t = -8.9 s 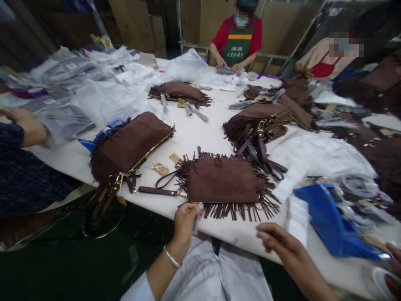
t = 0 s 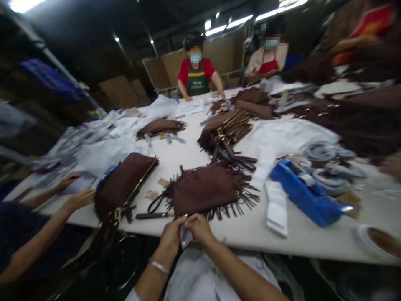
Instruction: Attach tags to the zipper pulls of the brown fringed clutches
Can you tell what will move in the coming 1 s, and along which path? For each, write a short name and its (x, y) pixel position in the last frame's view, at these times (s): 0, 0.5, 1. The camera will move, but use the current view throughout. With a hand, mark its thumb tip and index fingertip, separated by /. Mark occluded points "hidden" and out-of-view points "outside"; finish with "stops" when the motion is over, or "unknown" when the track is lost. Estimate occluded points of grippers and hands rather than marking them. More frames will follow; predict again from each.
left hand: (184, 215)/(186, 219) (181, 219)/(184, 223) (159, 221)/(164, 214)
right hand: (185, 218)/(187, 220) (182, 229)/(186, 226) (192, 211)/(185, 208)

